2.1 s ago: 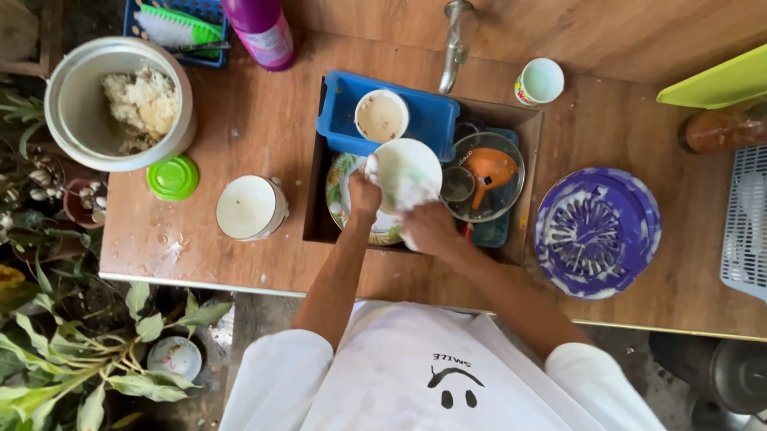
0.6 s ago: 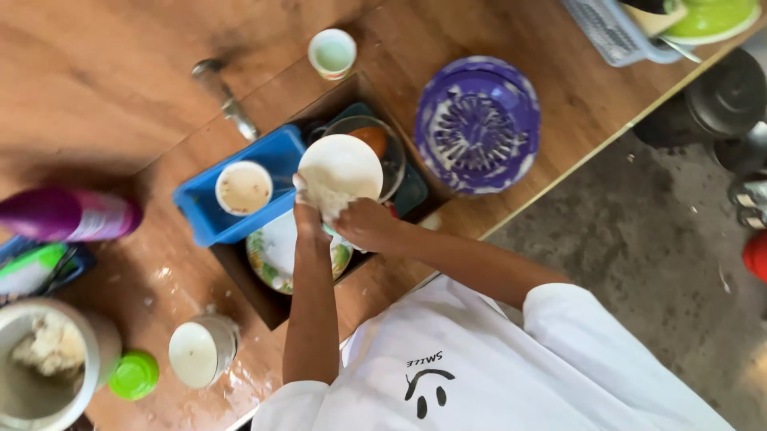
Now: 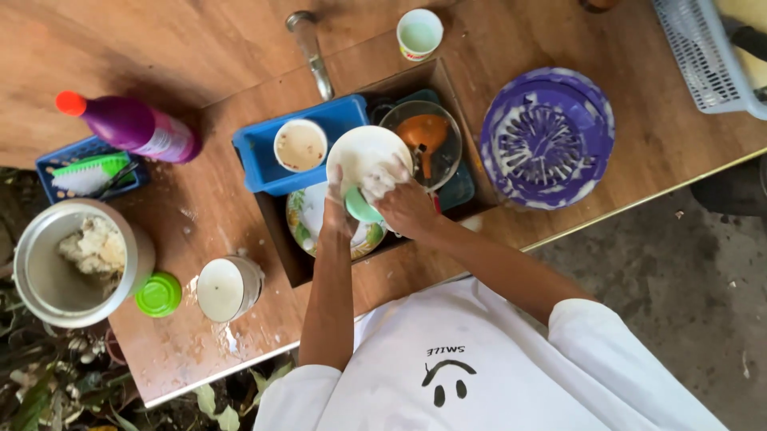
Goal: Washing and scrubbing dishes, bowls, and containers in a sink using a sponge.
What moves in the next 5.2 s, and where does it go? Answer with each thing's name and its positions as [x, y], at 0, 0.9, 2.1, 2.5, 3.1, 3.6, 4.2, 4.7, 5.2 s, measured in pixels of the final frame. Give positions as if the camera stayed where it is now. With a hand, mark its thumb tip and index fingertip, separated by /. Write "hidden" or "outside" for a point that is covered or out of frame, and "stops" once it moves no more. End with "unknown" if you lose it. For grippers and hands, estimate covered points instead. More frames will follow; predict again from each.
wide white bowl: [368, 165] [364, 203] [345, 175] [348, 177] [333, 181] [257, 245] [262, 241] [244, 252] [226, 261]
green sponge: [364, 201] [389, 143] [351, 197] [357, 164] [363, 212] [329, 223] [306, 228] [292, 239] [272, 246]
stack of dark-rimmed white bowls: [226, 289] [226, 289] [226, 289] [226, 289] [226, 289] [226, 289] [226, 289] [215, 307] [209, 314]
left hand: [334, 168]/[356, 159] [357, 206]/[361, 202] [321, 193]/[328, 184] [334, 185]/[338, 181] [336, 200]/[342, 194] [305, 292]/[297, 269] [203, 308]/[190, 324] [222, 323]/[203, 305] [215, 334]/[200, 317]
right hand: [380, 203]/[364, 188] [381, 140]/[385, 136] [337, 216]/[327, 200] [358, 168]/[350, 151] [373, 169]/[360, 164] [314, 199]/[300, 205] [292, 229]/[282, 213] [266, 241]/[268, 221] [250, 247]/[253, 236]

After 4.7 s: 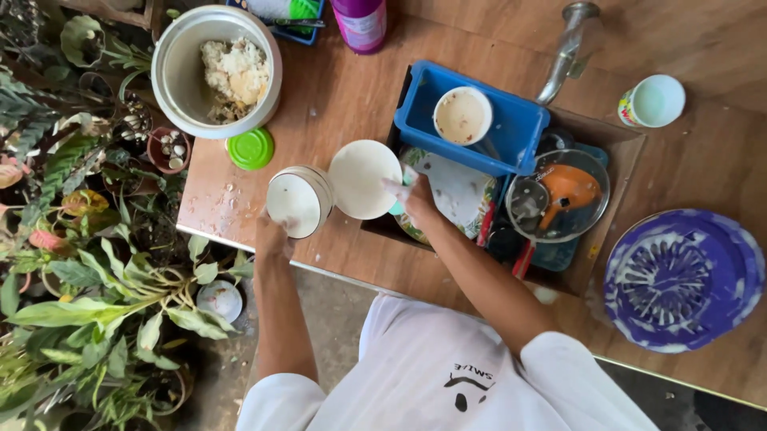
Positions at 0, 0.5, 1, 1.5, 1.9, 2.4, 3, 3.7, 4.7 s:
wide white bowl: [364, 180] [346, 178] [337, 178] [336, 185] stops
green sponge: [401, 194] [383, 189] [381, 212] [513, 140] [487, 144] [497, 135] [644, 111] [631, 108] hidden
stack of dark-rimmed white bowls: [297, 202] [292, 205] [326, 189] stops
small cream bowl: [463, 116] [463, 116] [463, 116] [463, 116] [456, 139] [460, 148] [471, 137] [480, 126] [462, 147]
left hand: [294, 219]/[287, 192] [287, 226]/[281, 202] [308, 211]/[306, 181] [372, 158]/[359, 133] [446, 130]/[442, 122] [440, 152]/[436, 148] [451, 128]/[457, 116] [455, 127]/[475, 104] [446, 123]/[435, 129]
right hand: [381, 181]/[391, 163] [366, 176]/[373, 167] [362, 185]/[373, 180] [501, 126]/[515, 117] [480, 153]/[488, 148] [504, 146]/[491, 113] [666, 92]/[668, 93] [624, 120]/[627, 106] [629, 120]/[630, 114]

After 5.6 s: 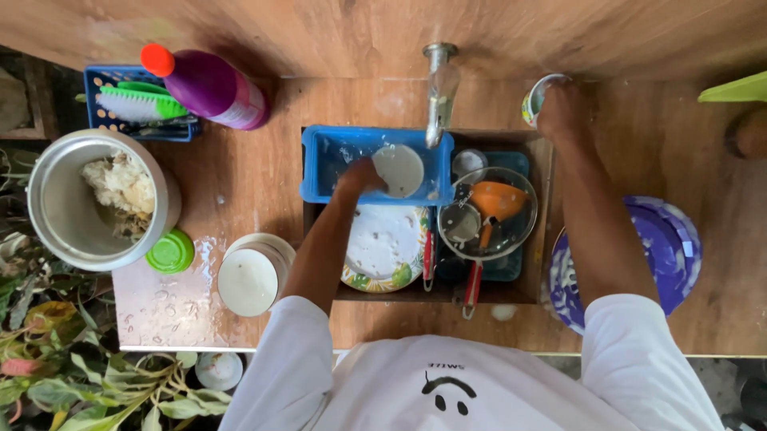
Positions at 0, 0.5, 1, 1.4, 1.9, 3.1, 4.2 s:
green sponge: hidden hidden [535, 102] [561, 91] [493, 189] [463, 271] [424, 237]
small cream bowl: [397, 171] [401, 170] [403, 168] [399, 158] [385, 188] [391, 233] [421, 239]
left hand: [386, 193]/[378, 175] [391, 159]/[376, 152] [389, 154]/[382, 133] [372, 170]/[379, 143] [367, 186]/[363, 164] [372, 240]/[365, 209] [403, 229]/[412, 209]
right hand: [537, 112]/[544, 91] [551, 93]/[551, 92] [541, 105]/[538, 89] [567, 83]/[575, 72] [512, 179]/[498, 147] [447, 272]/[434, 240] [439, 255]/[430, 236]

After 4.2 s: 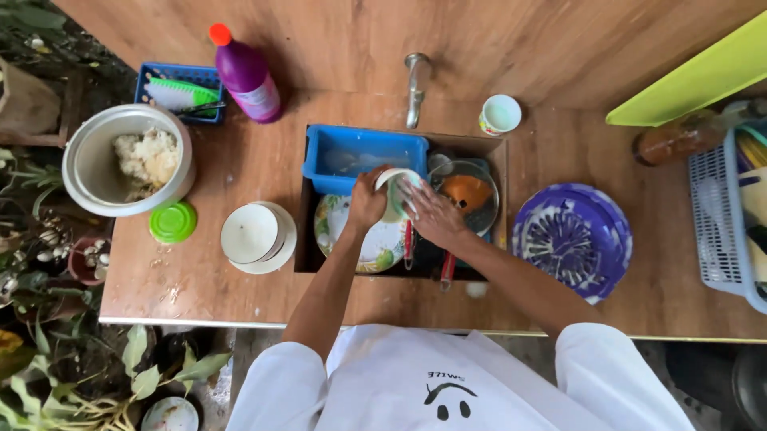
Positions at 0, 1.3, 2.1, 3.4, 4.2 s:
green sponge: [401, 198] [396, 211] [400, 215] [410, 195] [406, 194]
small cream bowl: [399, 193] [398, 189] [404, 193] [413, 173] [410, 177]
left hand: [384, 183]/[391, 167] [380, 182]/[386, 172] [392, 179]/[397, 170] [393, 162]/[400, 150] [399, 177]/[400, 153]
right hand: [414, 213]/[406, 197] [403, 223]/[397, 214] [410, 222]/[400, 213] [400, 211]/[400, 195] [394, 218]/[394, 202]

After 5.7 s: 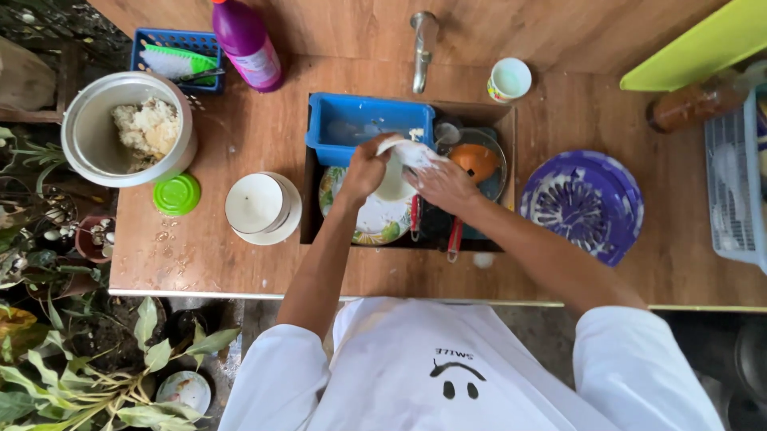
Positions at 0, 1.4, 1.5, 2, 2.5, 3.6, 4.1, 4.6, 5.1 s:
green sponge: [411, 160] [412, 181] [414, 162] [393, 175] [397, 180] [398, 186] [402, 180] [420, 143] [418, 163]
small cream bowl: [401, 170] [396, 172] [399, 172] [396, 165] [398, 178] [406, 171] [399, 171] [407, 188] [411, 169]
left hand: [386, 156]/[400, 138] [391, 161]/[397, 144] [395, 160]/[403, 138] [380, 158]/[382, 137] [386, 169]/[387, 155] [387, 172]/[394, 156] [399, 177]/[401, 166] [415, 188]/[423, 167] [405, 166]/[412, 154]
right hand: [423, 183]/[408, 172] [416, 190]/[409, 183] [421, 182]/[415, 175] [390, 194]/[384, 170] [401, 197]/[395, 187] [408, 202]/[401, 194] [402, 187]/[413, 178] [407, 161]/[408, 136] [388, 201]/[382, 164]

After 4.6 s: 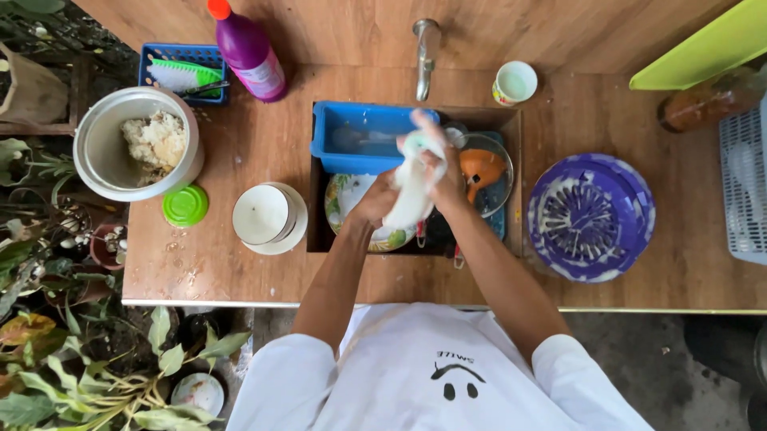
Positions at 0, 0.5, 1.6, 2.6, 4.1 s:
green sponge: [421, 148] [418, 169] [394, 185] [438, 185] [455, 174]
small cream bowl: [410, 192] [413, 172] [396, 178] [259, 211] [259, 211]
left hand: [418, 191]/[426, 170] [407, 170]/[414, 158] [371, 169]/[364, 148] [300, 172]/[294, 173] [362, 146]/[349, 140]
right hand: [408, 166]/[409, 142] [389, 207]/[382, 171] [384, 183]/[387, 154] [435, 173]/[430, 166] [454, 161]/[446, 155]

